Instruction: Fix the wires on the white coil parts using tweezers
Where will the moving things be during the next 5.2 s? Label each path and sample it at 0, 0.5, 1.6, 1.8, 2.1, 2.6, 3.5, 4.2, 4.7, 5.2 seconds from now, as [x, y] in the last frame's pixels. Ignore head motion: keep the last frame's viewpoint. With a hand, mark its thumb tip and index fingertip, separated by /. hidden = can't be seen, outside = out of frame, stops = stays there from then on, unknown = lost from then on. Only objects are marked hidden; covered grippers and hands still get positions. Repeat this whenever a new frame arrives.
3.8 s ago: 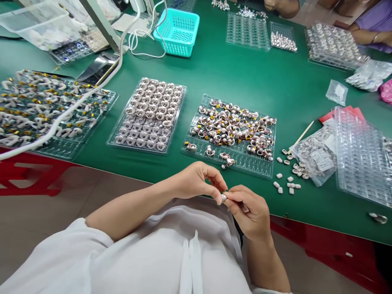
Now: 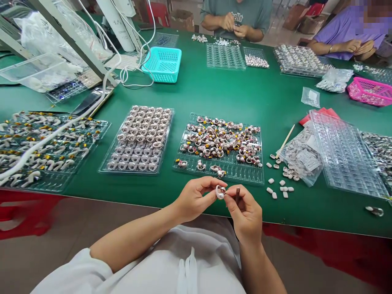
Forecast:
metal tweezers: [238, 196] [236, 200] [232, 203] [232, 201] [229, 205] [228, 206] [232, 193] [230, 189] [227, 189] [227, 205]
white coil part with wires: [220, 192] [221, 195] [217, 199] [217, 197] [215, 199] [215, 200] [221, 193] [220, 192] [219, 191] [215, 190]
left hand: [223, 193]/[226, 189] [227, 195]/[227, 193] [224, 203]/[221, 200] [222, 201]/[218, 196] [219, 203]/[218, 199] [219, 206]/[219, 202] [221, 200]/[227, 191] [215, 196]/[219, 192] [215, 197]/[219, 192] [214, 194]/[215, 189]
right hand: [227, 197]/[226, 196] [228, 201]/[226, 199] [222, 204]/[217, 199] [221, 203]/[216, 197] [221, 205]/[215, 200] [220, 206]/[216, 204] [223, 195]/[223, 200] [220, 194]/[220, 196] [219, 194]/[219, 197] [219, 201]/[213, 195]

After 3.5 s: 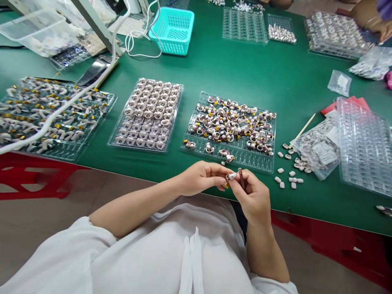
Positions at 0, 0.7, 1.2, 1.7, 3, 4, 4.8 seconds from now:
metal tweezers: [241, 178] [239, 174] [236, 174] [236, 189] [217, 196] [271, 204] [257, 198]
white coil part with wires: [230, 177] [228, 176] [227, 175] [224, 173] [219, 179] [221, 172] [221, 174]
left hand: [231, 183]/[236, 176] [224, 179]/[228, 176] [223, 180]/[227, 176] [223, 177]/[223, 173] [222, 182]/[221, 182] [224, 174]/[224, 171] [225, 175]/[226, 171]
right hand: [231, 179]/[231, 184] [229, 178]/[228, 180] [228, 178]/[227, 181] [227, 184]/[222, 178] [223, 191]/[214, 187] [251, 194]/[252, 189] [238, 189]/[239, 183]

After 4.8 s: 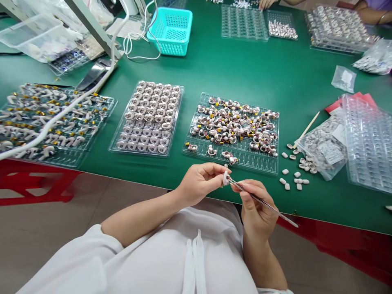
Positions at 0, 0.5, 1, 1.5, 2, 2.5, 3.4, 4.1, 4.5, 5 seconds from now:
metal tweezers: [263, 203] [261, 207] [250, 194] [254, 190] [253, 189] [247, 181] [250, 180] [253, 186] stops
white coil part with wires: [225, 178] [225, 179] [228, 182] [231, 183] [231, 186] [229, 185] [228, 180] [229, 180] [229, 184] [231, 186]
left hand: [229, 179]/[230, 175] [229, 180]/[230, 177] [234, 183]/[235, 179] [233, 184]/[240, 180] [234, 187]/[241, 184] [231, 185]/[238, 179] [234, 180]/[235, 178] [229, 180]/[234, 175] [232, 183]/[234, 177] [232, 185]/[236, 180]
right hand: [243, 193]/[244, 188] [240, 197]/[241, 192] [233, 188]/[233, 180] [234, 183]/[233, 184] [233, 185]/[236, 187] [232, 184]/[237, 187] [231, 184]/[229, 185] [236, 183]/[232, 183] [234, 184]/[231, 185] [235, 184]/[236, 186]

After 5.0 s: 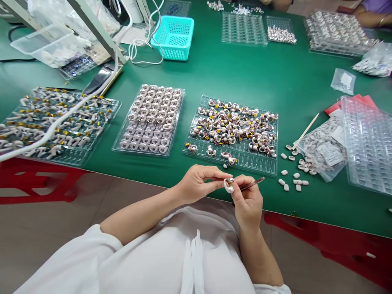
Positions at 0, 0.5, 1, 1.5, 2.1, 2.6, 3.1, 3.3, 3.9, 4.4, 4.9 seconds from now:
metal tweezers: [249, 185] [247, 188] [243, 201] [244, 223] [242, 222] [235, 220] [236, 223] [271, 221] [288, 157] [277, 172] [259, 196]
small white cap: hidden hidden hidden hidden hidden hidden hidden hidden hidden [247, 187] [233, 187]
left hand: [229, 184]/[233, 179] [224, 187]/[230, 186] [232, 186]/[232, 185] [234, 189]/[233, 185] [235, 190]/[235, 186] [228, 188]/[232, 189] [234, 188]/[234, 188] [233, 182]/[232, 183] [233, 182]/[231, 182] [238, 185]/[237, 182] [234, 186]/[232, 183]
right hand: [233, 184]/[234, 186] [230, 188]/[231, 183] [231, 189]/[229, 184] [231, 194]/[231, 190] [233, 193]/[234, 190] [233, 193]/[231, 191] [234, 197]/[232, 194] [268, 196]/[268, 194] [295, 161]/[290, 157] [248, 194]/[249, 187] [237, 190]/[236, 187]

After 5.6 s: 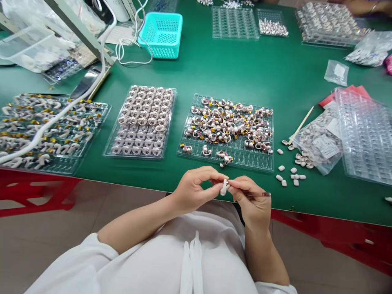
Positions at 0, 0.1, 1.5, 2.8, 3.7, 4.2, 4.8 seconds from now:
metal tweezers: [254, 194] [254, 193] [246, 191] [248, 195] [251, 203] [220, 198] [248, 185]
white coil part with wires: [224, 187] [224, 187] [230, 190] [232, 194] [230, 193] [212, 178] hidden
left hand: [225, 185]/[229, 184] [224, 185]/[229, 182] [226, 189]/[236, 186] [230, 206]/[235, 175] [227, 215]/[238, 182] [205, 183]/[208, 182] [143, 131]/[150, 133]
right hand: [231, 188]/[230, 185] [230, 188]/[229, 185] [233, 191]/[229, 184] [230, 193]/[226, 189] [226, 194]/[224, 186] [215, 188]/[216, 176] [239, 185]/[233, 173]

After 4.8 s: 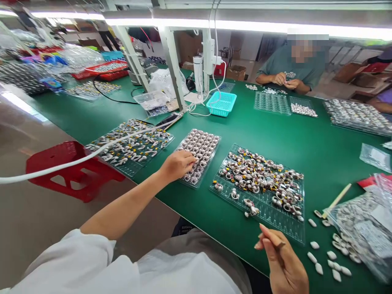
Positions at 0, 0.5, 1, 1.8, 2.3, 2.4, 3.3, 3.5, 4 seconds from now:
metal tweezers: [277, 247] [263, 217] [280, 234] [280, 250] [274, 248] [273, 248] [267, 244] [266, 242] [265, 251]
white coil part with wires: [251, 207] [251, 206] [262, 225] [257, 232] stops
left hand: [192, 162]/[195, 164] [221, 193]/[230, 192] [246, 225]/[255, 214] [254, 231]/[256, 229] [254, 234]/[256, 229] [254, 233]/[256, 230] [253, 229]/[253, 225] [255, 231]/[257, 231] [252, 232]/[254, 231]
right hand: [266, 243]/[261, 227] [259, 215]/[257, 207] [266, 230]/[265, 227] [262, 241]/[262, 234] [261, 240]/[259, 232] [262, 240]/[259, 233] [257, 239]/[254, 231] [258, 239]/[255, 233] [257, 240]/[257, 234]

